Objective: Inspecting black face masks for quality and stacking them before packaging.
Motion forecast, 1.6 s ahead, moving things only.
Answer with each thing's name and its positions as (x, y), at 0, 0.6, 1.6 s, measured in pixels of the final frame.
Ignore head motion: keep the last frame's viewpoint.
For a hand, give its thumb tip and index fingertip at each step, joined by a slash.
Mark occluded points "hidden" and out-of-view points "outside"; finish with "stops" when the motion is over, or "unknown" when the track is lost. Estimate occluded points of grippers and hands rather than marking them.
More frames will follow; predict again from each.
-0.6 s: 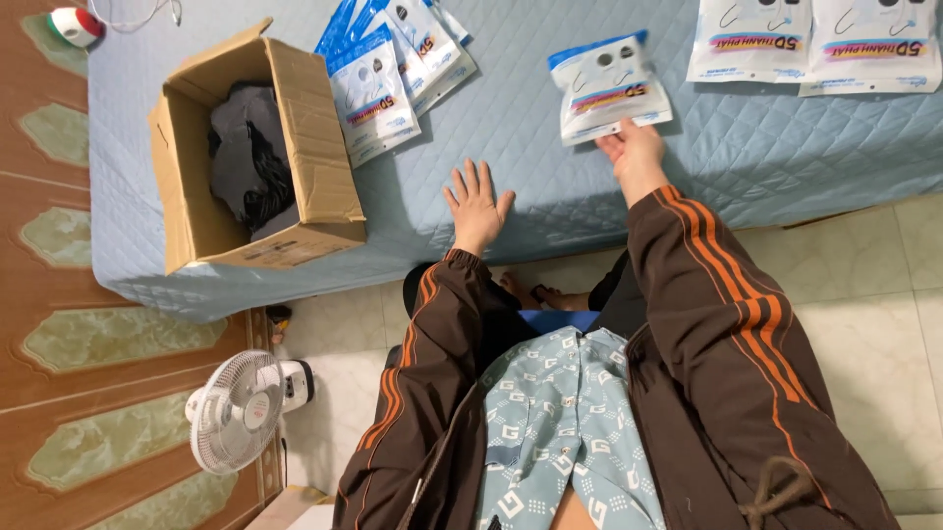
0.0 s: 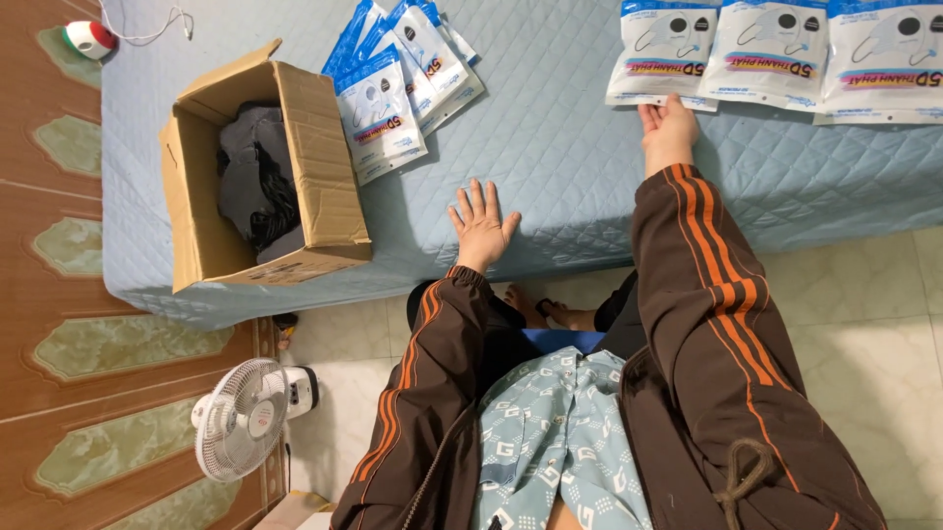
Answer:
right hand: (674, 93)/(671, 95) (671, 101)/(669, 99) (538, 201)/(579, 162)

